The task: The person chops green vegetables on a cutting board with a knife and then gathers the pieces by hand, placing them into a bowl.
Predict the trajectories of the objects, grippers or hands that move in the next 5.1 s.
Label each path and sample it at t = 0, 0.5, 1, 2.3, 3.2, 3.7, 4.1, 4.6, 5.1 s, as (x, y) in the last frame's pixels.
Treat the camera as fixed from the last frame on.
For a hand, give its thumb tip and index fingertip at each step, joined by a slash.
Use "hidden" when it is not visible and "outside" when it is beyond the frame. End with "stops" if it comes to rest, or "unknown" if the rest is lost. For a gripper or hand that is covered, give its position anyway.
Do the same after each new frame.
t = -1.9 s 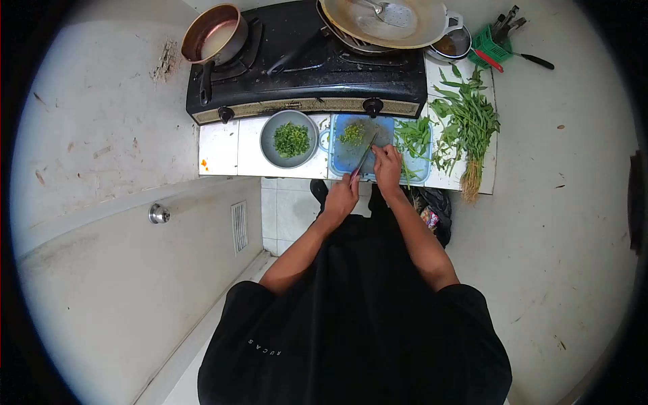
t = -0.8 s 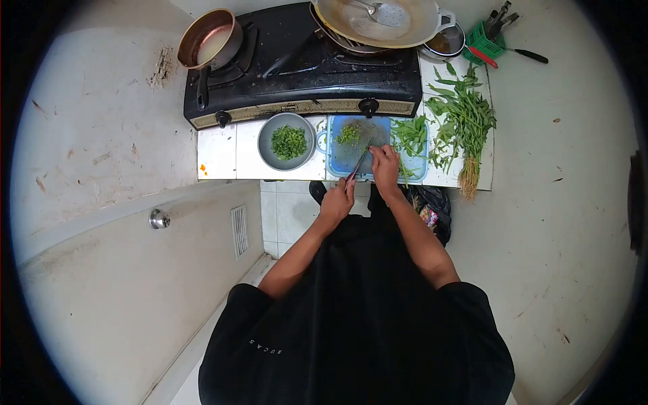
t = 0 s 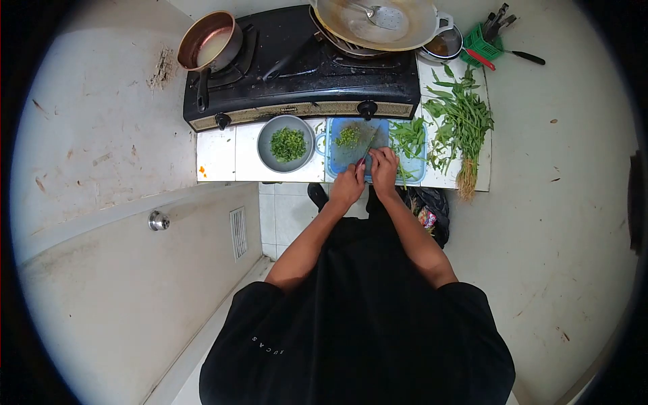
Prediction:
kitchen knife with pink handle: (367, 151) (357, 149) (350, 156) (360, 159) (361, 157) (361, 164) (359, 153) (364, 156) (358, 160)
left hand: (362, 164)/(356, 167) (353, 162)/(346, 167) (343, 173)/(339, 177) (360, 174)/(353, 179) (360, 172)/(355, 179) (362, 179)/(358, 184) (359, 169)/(355, 175) (363, 170)/(357, 175) (360, 175)/(356, 179)

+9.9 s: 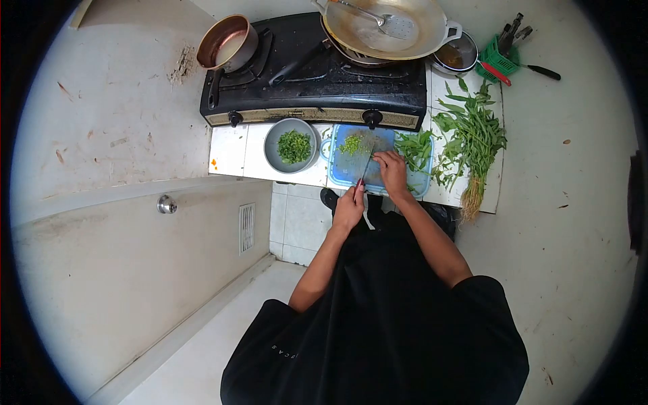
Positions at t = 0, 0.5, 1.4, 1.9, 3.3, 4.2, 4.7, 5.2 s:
left hand: (361, 184)/(359, 190) (362, 184)/(360, 190) (361, 181)/(359, 187) (369, 176)/(366, 183) (370, 173)/(366, 180) (370, 178)/(364, 183) (364, 189)/(360, 194) (373, 179)/(367, 184)

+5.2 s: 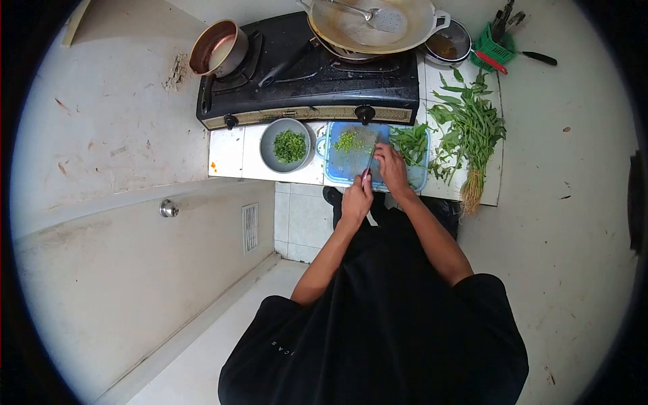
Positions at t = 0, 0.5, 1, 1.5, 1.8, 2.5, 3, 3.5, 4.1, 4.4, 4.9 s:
kitchen knife with pink handle: (369, 162) (361, 170) (368, 166) (359, 172) (348, 158) (366, 162) (356, 154) (354, 154) (356, 160) stops
left hand: (369, 175)/(363, 180) (359, 184)/(357, 189) (366, 179)/(362, 183) (357, 186)/(353, 188) (346, 172)/(342, 178) (357, 174)/(352, 178) (352, 166)/(347, 172) (348, 167)/(343, 173) (350, 173)/(344, 179) stops
right hand: (377, 154)/(378, 143) (378, 157)/(378, 146) (376, 162)/(378, 146) (376, 161)/(378, 147) (373, 147)/(374, 128) (404, 156)/(404, 148) (400, 176)/(409, 174) (413, 167)/(413, 165) (407, 179)/(405, 169) (408, 170)/(405, 164) (403, 175)/(401, 169)

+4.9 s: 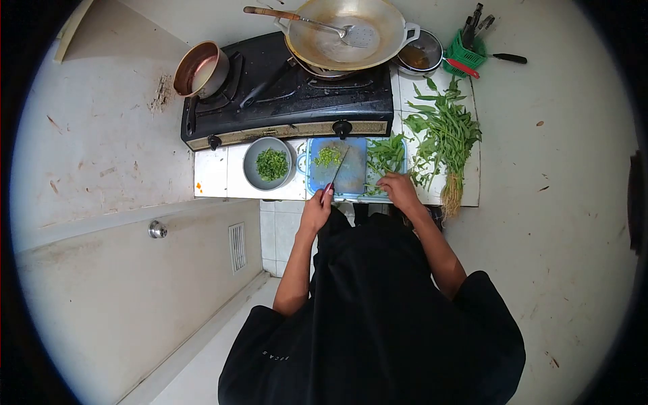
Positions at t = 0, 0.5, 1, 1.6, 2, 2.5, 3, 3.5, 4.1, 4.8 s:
few thin green stems: (378, 185) (375, 187) (348, 169) (342, 169) (342, 169) (345, 168) (349, 170) (351, 170) (351, 170) (341, 168)
left hand: (330, 188)/(326, 195) (330, 189)/(325, 194) (324, 191)/(321, 197) (325, 196)/(322, 204) (325, 195)/(324, 200) (329, 197)/(326, 203) (328, 198)/(325, 204) (339, 200)/(336, 204) (336, 199)/(335, 204) (327, 197)/(327, 202)
right hand: (382, 184)/(380, 179) (377, 188)/(376, 184) (354, 170)/(355, 167) (348, 172)/(346, 167) (353, 172)/(345, 168) (358, 172)/(350, 166) (359, 175)/(353, 169) (360, 173)/(358, 166) (361, 176)/(354, 168) (350, 172)/(343, 168)

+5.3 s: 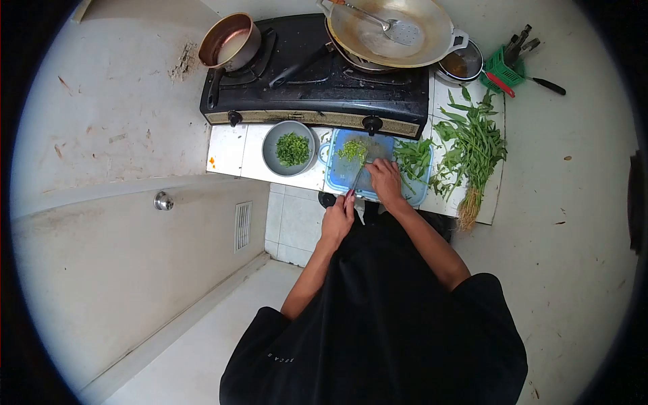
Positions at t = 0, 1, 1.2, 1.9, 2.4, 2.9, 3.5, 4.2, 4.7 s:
kitchen knife with pink handle: (355, 180) (353, 181) (353, 181) (357, 180) (356, 178) (363, 169) (359, 170) stops
left hand: (351, 196)/(345, 198) (348, 196)/(343, 203) (347, 195)/(342, 201) (353, 195)/(350, 198) (352, 192)/(349, 194) (361, 182)/(355, 187) (356, 181)/(351, 186) (358, 191)/(353, 196) (357, 185)/(354, 190)

